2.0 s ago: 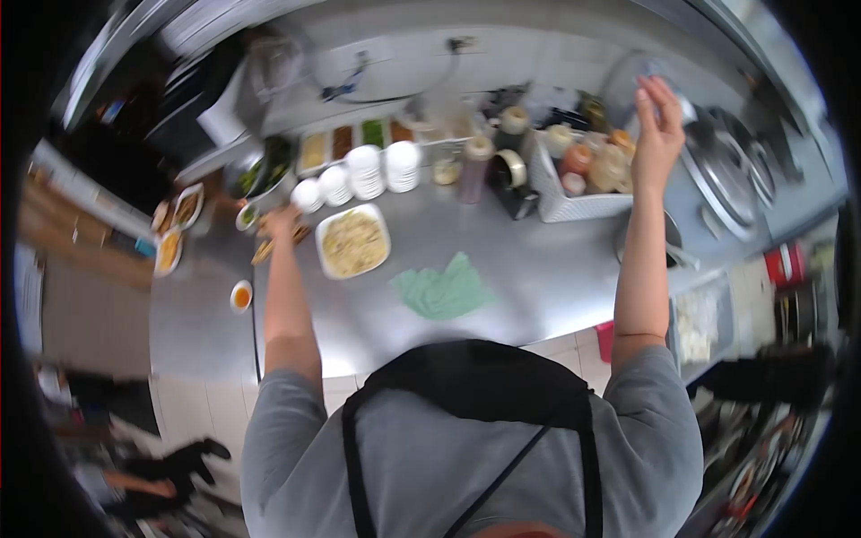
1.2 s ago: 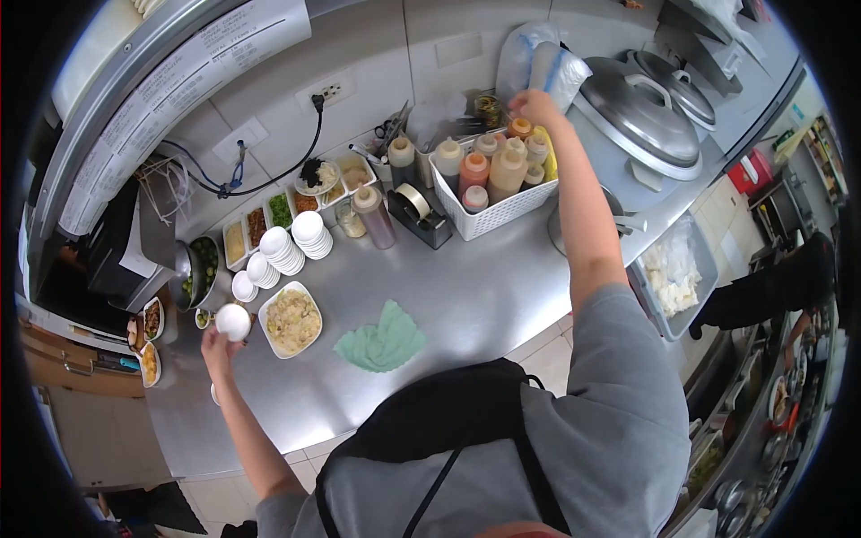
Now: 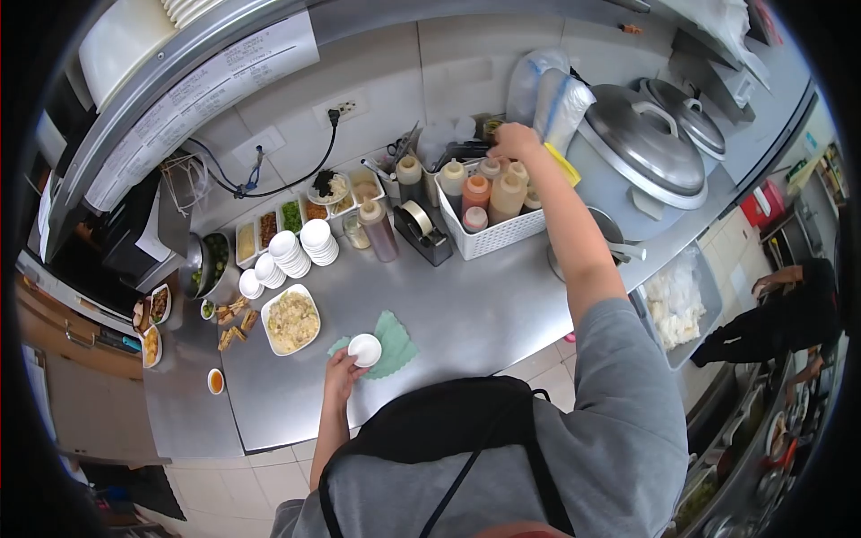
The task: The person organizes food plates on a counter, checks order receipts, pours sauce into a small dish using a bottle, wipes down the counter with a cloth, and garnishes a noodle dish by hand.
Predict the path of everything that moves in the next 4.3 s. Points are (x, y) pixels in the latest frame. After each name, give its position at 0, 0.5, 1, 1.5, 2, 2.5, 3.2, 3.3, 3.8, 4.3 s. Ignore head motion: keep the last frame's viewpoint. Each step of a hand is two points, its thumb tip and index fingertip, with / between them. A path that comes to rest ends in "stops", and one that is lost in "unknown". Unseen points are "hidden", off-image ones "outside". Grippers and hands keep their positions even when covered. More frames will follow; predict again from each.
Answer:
small white sauce dish: (365, 350) (366, 351) (364, 349) (364, 345) (354, 327) (357, 322) (365, 320) (366, 320) (353, 326) (295, 329)
squeeze bottle of orange sauce: (452, 180) (450, 150) (474, 155) (453, 303) (434, 298) (412, 268) (418, 267) (425, 271) (427, 242) (448, 169)
left hand: (354, 355)/(355, 347) (354, 356)/(356, 347) (352, 357)/(356, 349) (349, 352)/(353, 342) (337, 337)/(340, 328) (337, 330)/(344, 321) (342, 328)/(350, 319) (343, 328)/(352, 319) (331, 335)/(340, 324) (281, 339)/(286, 328)
right hand: (492, 163)/(499, 149) (452, 145)/(455, 104) (523, 164)/(518, 157) (461, 296)/(476, 264) (425, 316)/(438, 277) (421, 277)/(380, 276) (427, 275)/(387, 276) (435, 279)/(395, 275) (417, 251)/(431, 204) (438, 174)/(462, 145)

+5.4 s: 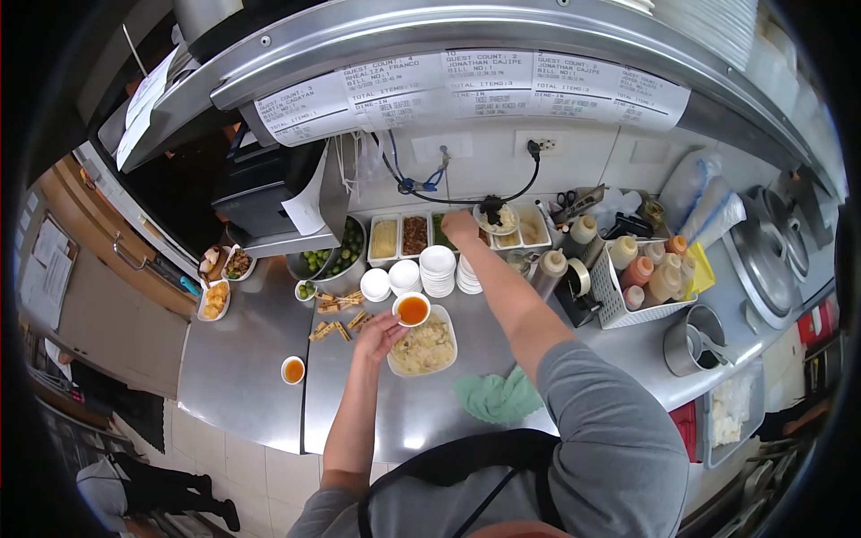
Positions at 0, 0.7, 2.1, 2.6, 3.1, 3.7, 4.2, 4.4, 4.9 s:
small white sauce dish: (412, 309) (449, 317) (334, 367) (285, 339) (297, 321) stops
green cloth: (498, 395) (498, 395) (495, 387) (495, 388) (382, 408) (371, 396) (606, 376) (647, 394) (676, 387)
left hand: (396, 316)/(398, 311) (431, 321)/(432, 316) (323, 376)/(322, 369) (278, 348)/(278, 345) (290, 328)/(288, 327) (293, 369)/(282, 364) (330, 363)/(322, 357) (349, 361)/(338, 353) (350, 379)/(342, 375)
right hand: (447, 227)/(449, 225) (454, 303)/(447, 302) (513, 415)/(503, 414) (485, 421)/(477, 395) (370, 432)/(351, 412) (374, 417)/(362, 397) (602, 376)/(614, 359) (650, 393)/(662, 380) (669, 385)/(682, 381)

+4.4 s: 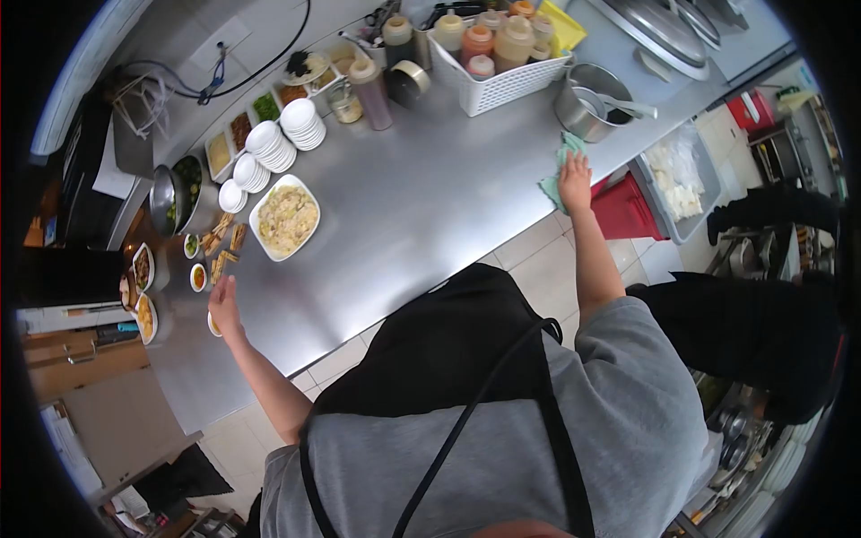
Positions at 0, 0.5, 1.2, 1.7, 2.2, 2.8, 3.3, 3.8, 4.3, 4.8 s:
green cloth: (565, 172) (604, 159) (416, 150) (425, 172) (283, 213) (334, 201) (331, 161) (473, 166) (588, 183) (528, 168)
square white bowl of fried rice: (285, 218) (285, 218) (285, 218) (285, 221) (272, 361) (249, 366) (243, 356) (265, 284) (278, 224) (274, 224)
left hand: (230, 278)/(224, 277) (248, 294)/(243, 295) (296, 294)/(292, 296) (280, 257)/(281, 251) (276, 400)/(273, 384) (255, 403)/(250, 387) (248, 397)/(244, 379) (254, 329)/(254, 313) (273, 260)/(275, 250) (395, 133)/(392, 133)
right hand: (562, 167)/(570, 150) (584, 155)/(599, 148) (407, 166)/(394, 155) (433, 189)/(431, 162) (292, 209)/(281, 195) (334, 178)/(334, 177) (348, 153)/(336, 142) (288, 329)/(276, 324) (587, 188)/(590, 173) (529, 180)/(540, 152)

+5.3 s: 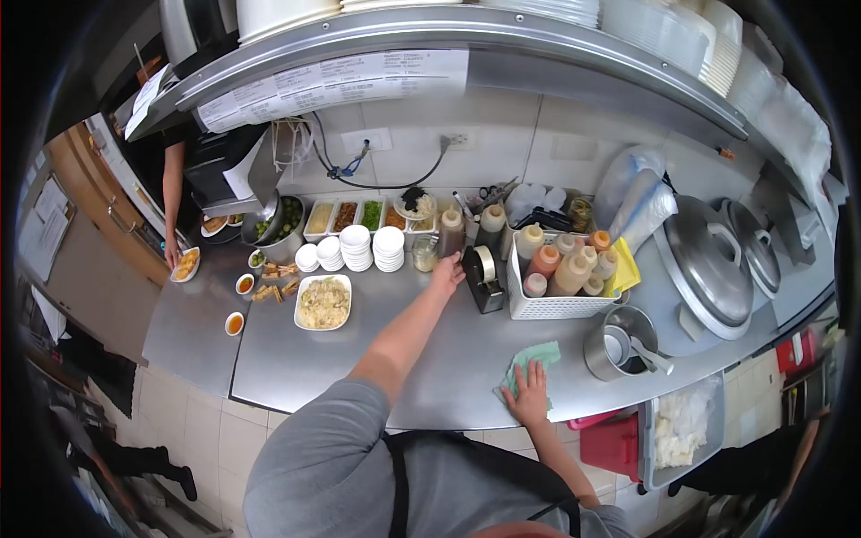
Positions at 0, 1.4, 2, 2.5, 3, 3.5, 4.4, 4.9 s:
green cloth: (529, 371) (340, 412) (392, 362) (353, 389) (352, 360) (376, 361) (423, 315) (331, 406)
paper order receipt: (219, 113) (219, 113) (219, 113) (188, 144) hidden hidden hidden hidden
left hand: (460, 251)/(458, 254) (314, 362)/(316, 351) (223, 198)/(222, 183) (167, 165)/(170, 153) (149, 51)/(153, 47) (172, 123)/(166, 111) (306, 381)/(307, 373) (311, 383)/(313, 375)
right hand: (508, 388)/(519, 367) (358, 399)/(347, 397) (397, 369)/(397, 352) (378, 400)/(369, 386) (376, 379)/(368, 363) (381, 377)/(376, 360) (418, 321)/(435, 304) (329, 404)/(316, 393)

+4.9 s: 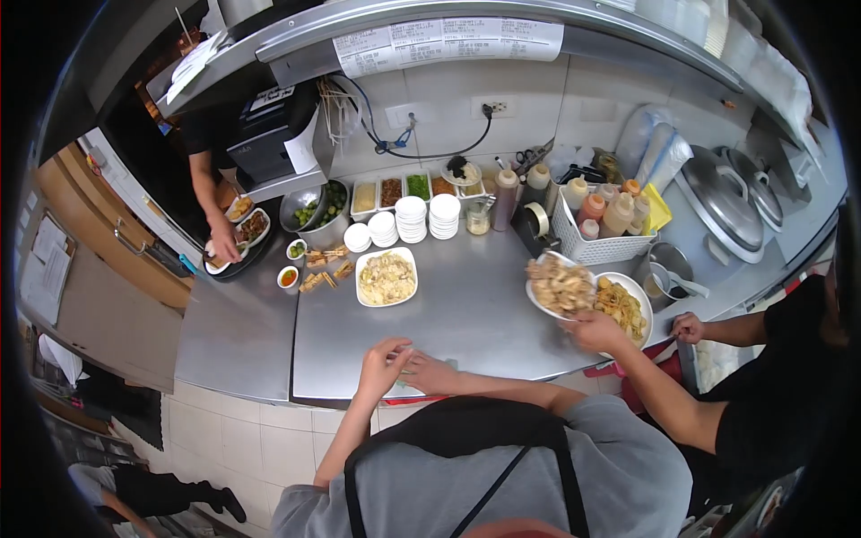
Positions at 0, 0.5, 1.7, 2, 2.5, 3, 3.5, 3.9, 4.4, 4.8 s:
green cloth: (430, 373) (518, 361) (544, 289) (564, 313) (521, 340) (538, 305) stops
square white bowl of fried meat: (561, 285) (561, 285) (509, 294) (504, 298) (513, 294) (474, 305) stops
left hand: (409, 351)/(408, 343) (452, 322)/(451, 316) (481, 313)/(484, 307) (477, 316)/(481, 309) (484, 317)/(490, 306) (447, 329)/(453, 320) (446, 331)/(450, 321) (437, 314)/(428, 299) (455, 305)/(443, 292) (457, 311)/(446, 292)
right hand: (412, 379)/(397, 370) (529, 379)/(515, 366) (531, 306)/(530, 290) (567, 305)/(571, 294) (534, 299)/(513, 291) (535, 300)/(534, 290) (514, 319)/(512, 311) (500, 318)/(494, 313) (498, 319)/(503, 296) (496, 322)/(500, 298)

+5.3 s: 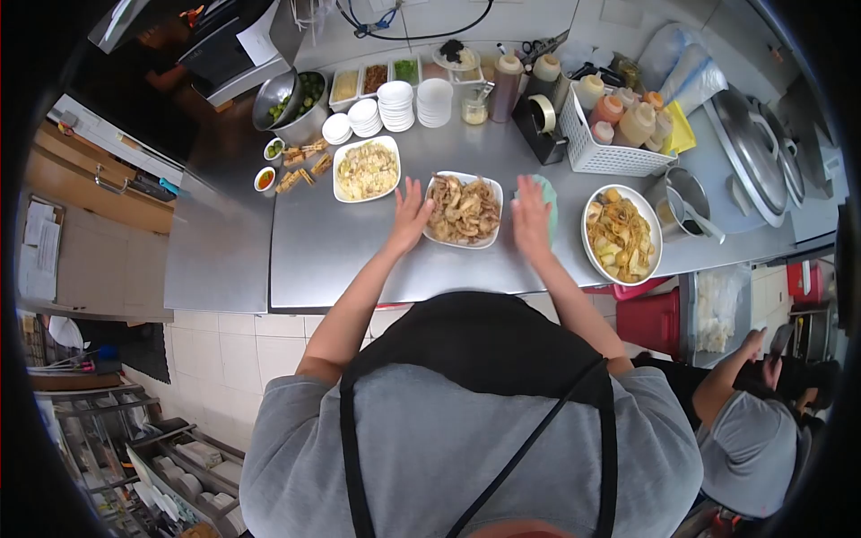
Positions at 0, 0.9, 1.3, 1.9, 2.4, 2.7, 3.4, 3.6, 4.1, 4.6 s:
green cloth: (541, 204) (559, 203) (492, 143) (518, 292) (490, 131) (465, 152) (476, 178) (411, 359) (457, 157) (357, 272)
square white bowl of fried meat: (463, 210) (463, 210) (463, 210) (459, 210) (331, 263) (292, 286) (312, 317) (311, 315) (279, 307) (243, 282)
left hand: (432, 205)/(419, 184) (443, 202)/(444, 192) (405, 241)/(402, 220) (424, 231)/(433, 215) (305, 297)/(311, 275) (279, 325)/(281, 304) (302, 361)/(300, 336) (301, 358)/(298, 332) (266, 347)/(267, 324) (231, 317)/(235, 297)
right hand: (512, 209)/(520, 185) (562, 226)/(565, 220) (497, 145)/(493, 132) (529, 293)/(523, 279) (476, 146)/(483, 128) (464, 147)/(452, 136) (466, 211)/(458, 201) (416, 323)/(403, 329) (481, 145)/(468, 139) (367, 275)/(352, 263)

